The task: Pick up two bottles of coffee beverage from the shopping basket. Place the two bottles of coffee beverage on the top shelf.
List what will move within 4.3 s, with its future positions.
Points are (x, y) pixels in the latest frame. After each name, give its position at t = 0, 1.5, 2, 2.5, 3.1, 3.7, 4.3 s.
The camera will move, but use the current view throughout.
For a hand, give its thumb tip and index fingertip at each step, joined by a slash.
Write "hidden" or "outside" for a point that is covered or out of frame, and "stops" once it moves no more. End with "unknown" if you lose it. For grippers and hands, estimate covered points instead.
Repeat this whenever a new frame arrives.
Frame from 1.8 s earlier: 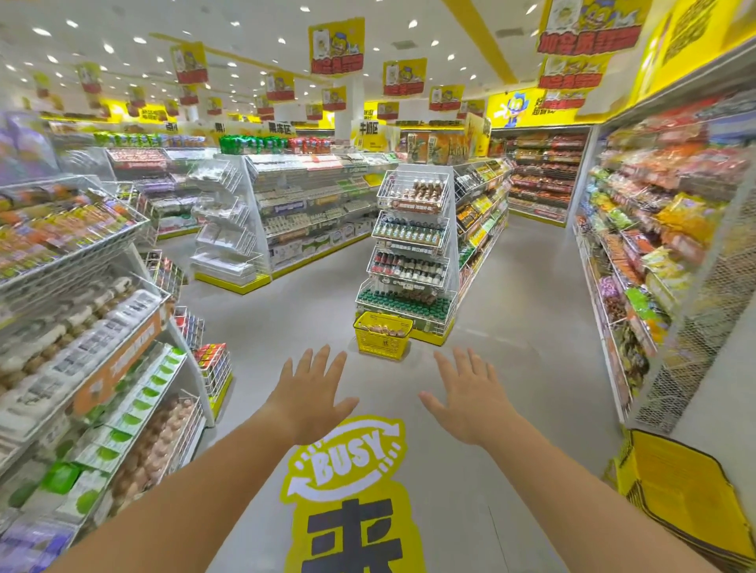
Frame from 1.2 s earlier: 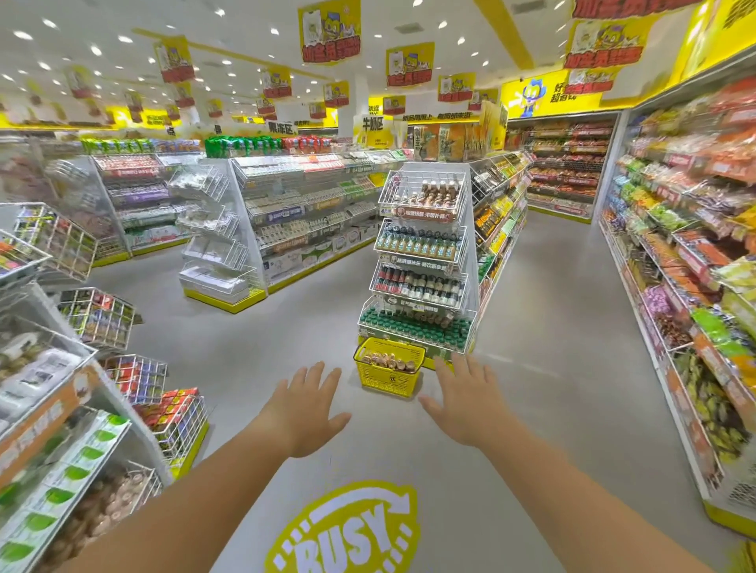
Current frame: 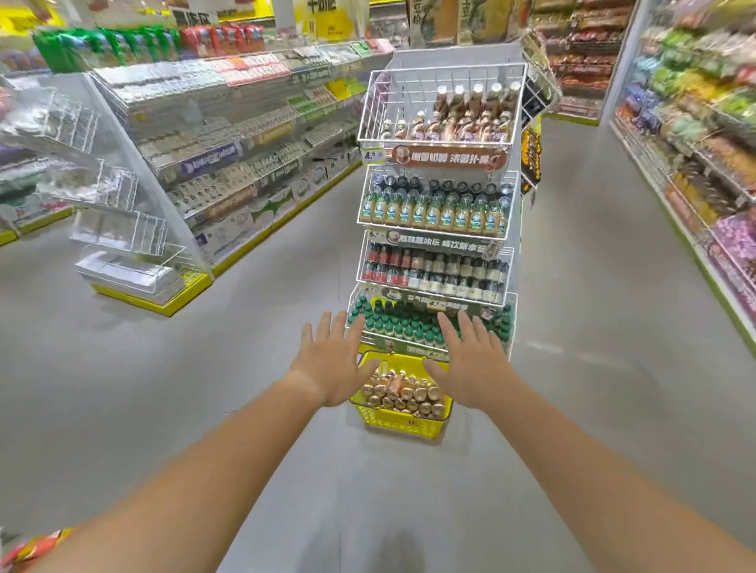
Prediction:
brown Nescafe coffee bottle: hidden (410, 350) (411, 373) (411, 394) (416, 366) (407, 249) (400, 121)
brown Nescafe coffee bottle: hidden (431, 373) (431, 373) (432, 380) (431, 357) (430, 230) (429, 109)
left hand: (375, 355)/(356, 312) (414, 354)/(406, 348) (424, 380)/(418, 378) (429, 389)/(419, 388) (424, 366)/(424, 362) (411, 250)/(411, 244) (410, 118)/(409, 104)
right hand: (424, 356)/(442, 310) (425, 351)/(435, 345) (429, 381)/(437, 377) (430, 388)/(434, 385) (429, 370)/(434, 365) (427, 247)/(430, 236) (428, 127)/(437, 109)

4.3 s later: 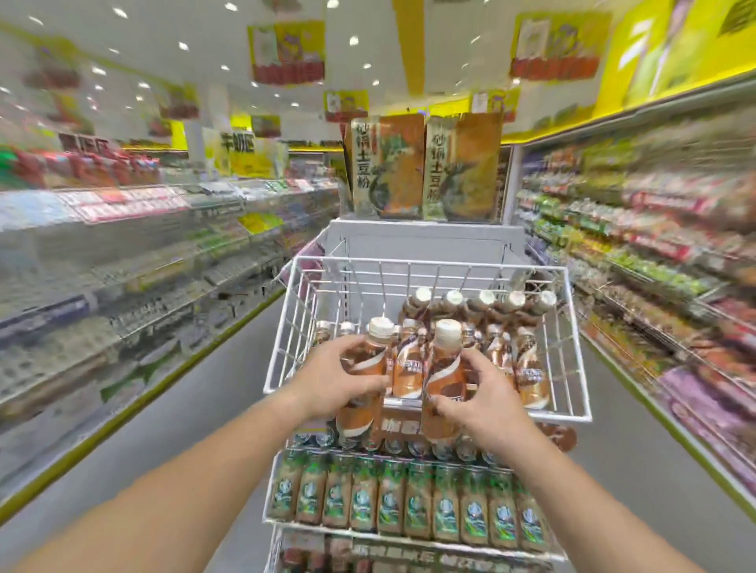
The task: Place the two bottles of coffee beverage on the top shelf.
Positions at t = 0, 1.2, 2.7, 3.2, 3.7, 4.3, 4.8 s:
brown Nescafe coffee bottle: (365, 380) (346, 287) (362, 315) (346, 301) (347, 354) stops
brown Nescafe coffee bottle: (444, 380) (381, 291) (390, 302) stops
left hand: (390, 382)/(381, 342) (363, 300)/(354, 285) (366, 324)/(367, 297) (362, 312)/(355, 303) (362, 348)/(344, 336) (368, 349)/(339, 336) (367, 396)/(338, 352)
right hand: (430, 400)/(451, 365) (378, 310)/(377, 284) (384, 314)/(399, 283) (383, 309)/(398, 274) (385, 328)/(393, 288) (401, 363)/(414, 331) (399, 404)/(411, 365)

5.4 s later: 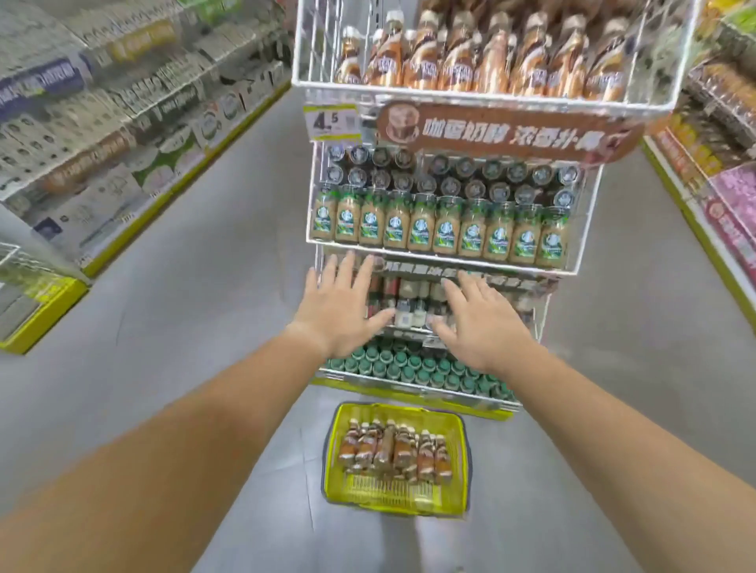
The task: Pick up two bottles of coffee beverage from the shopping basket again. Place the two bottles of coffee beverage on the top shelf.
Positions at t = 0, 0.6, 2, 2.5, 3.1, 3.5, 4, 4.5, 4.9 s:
brown Nescafe coffee bottle: (385, 445) (385, 445) (397, 452) (396, 400) (325, 116) outside outside (351, 25) (349, 43)
brown Nescafe coffee bottle: hidden hidden (431, 458) (445, 411) (467, 145) outside outside outside outside
left hand: (391, 306)/(367, 252) (401, 453)/(385, 424) (401, 458)/(392, 451) (394, 403)/(396, 403) (361, 145)/(355, 146) outside outside (363, 53)/(359, 36) (352, 64)/(344, 54)
right hand: (429, 314)/(447, 275) (425, 466)/(434, 444) (426, 455)/(435, 459) (438, 418)/(445, 410) (447, 155)/(470, 147) outside outside outside outside

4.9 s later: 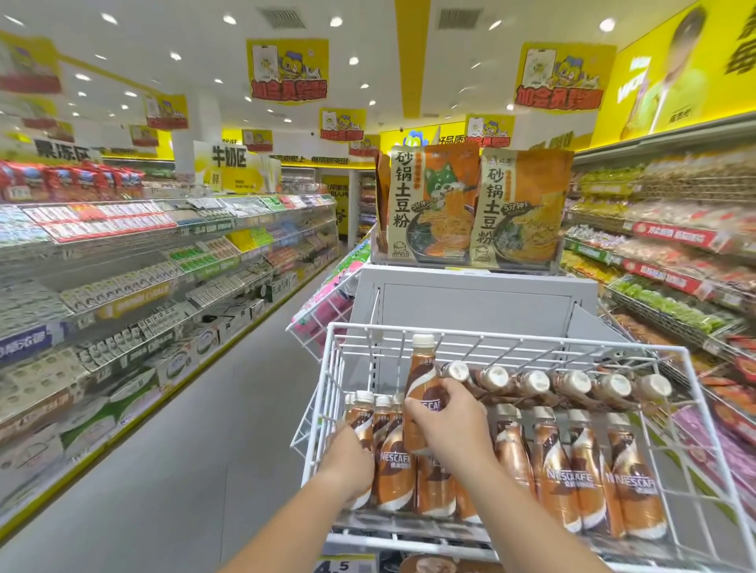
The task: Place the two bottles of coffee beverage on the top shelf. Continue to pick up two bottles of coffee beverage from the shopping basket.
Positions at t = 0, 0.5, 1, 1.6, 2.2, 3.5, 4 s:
brown Nescafe coffee bottle: (423, 395) (420, 373) (402, 367) (398, 373) stops
left hand: (359, 450)/(348, 427) (382, 463)/(365, 405) (367, 570)/(362, 508) (348, 552)/(347, 530) (375, 526)/(371, 478) outside outside
right hand: (409, 399)/(436, 373) (402, 391)/(416, 374) (388, 381)/(397, 358) (386, 383)/(407, 360) (399, 406)/(424, 359) outside outside

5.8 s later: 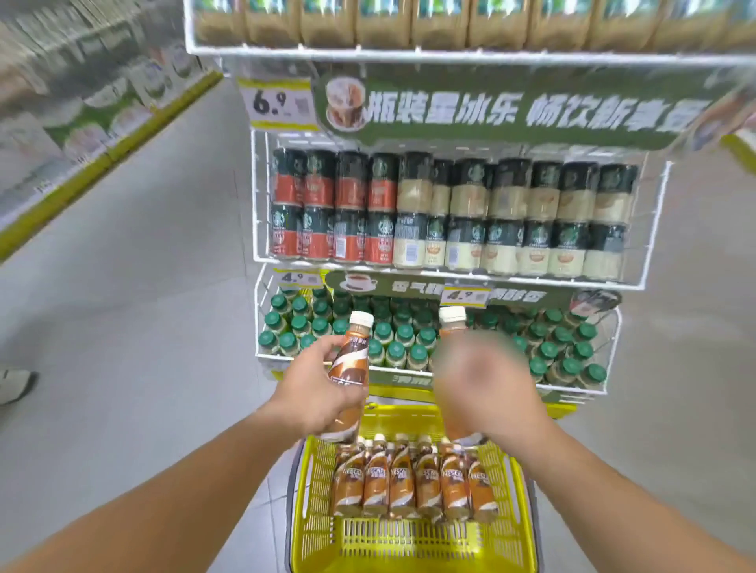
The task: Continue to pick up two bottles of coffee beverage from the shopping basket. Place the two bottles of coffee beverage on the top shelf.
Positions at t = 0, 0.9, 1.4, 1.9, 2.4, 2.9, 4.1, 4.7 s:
brown Nescafe coffee bottle: (457, 376) hidden hidden outside outside outside outside outside

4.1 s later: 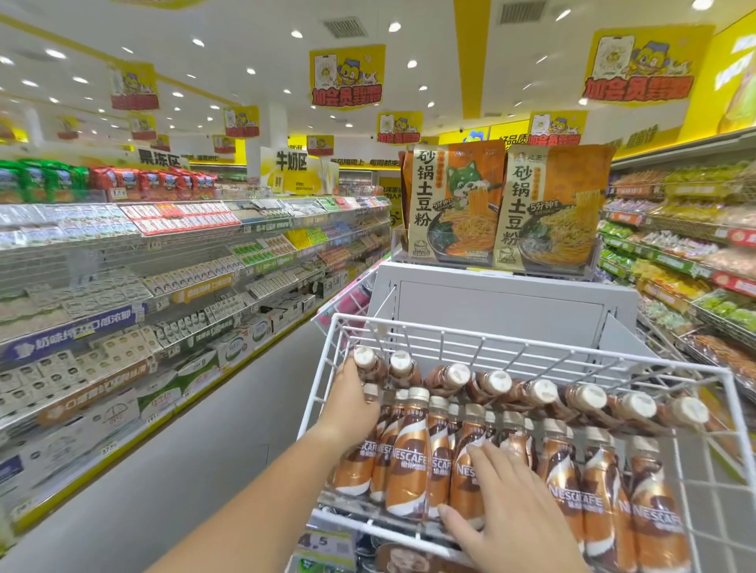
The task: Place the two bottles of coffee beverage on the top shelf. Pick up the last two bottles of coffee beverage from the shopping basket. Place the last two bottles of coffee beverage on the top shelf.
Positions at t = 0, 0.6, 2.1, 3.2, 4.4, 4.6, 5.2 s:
brown Nescafe coffee bottle: (369, 365) (348, 367) stops
brown Nescafe coffee bottle: hidden hidden outside outside outside outside (321, 552)
left hand: (374, 401)/(361, 352) (378, 567)/(365, 474) outside outside outside outside (356, 562)/(334, 531)
right hand: (436, 500)/(463, 433) outside/(483, 490) outside outside outside outside (529, 566)/(577, 511)

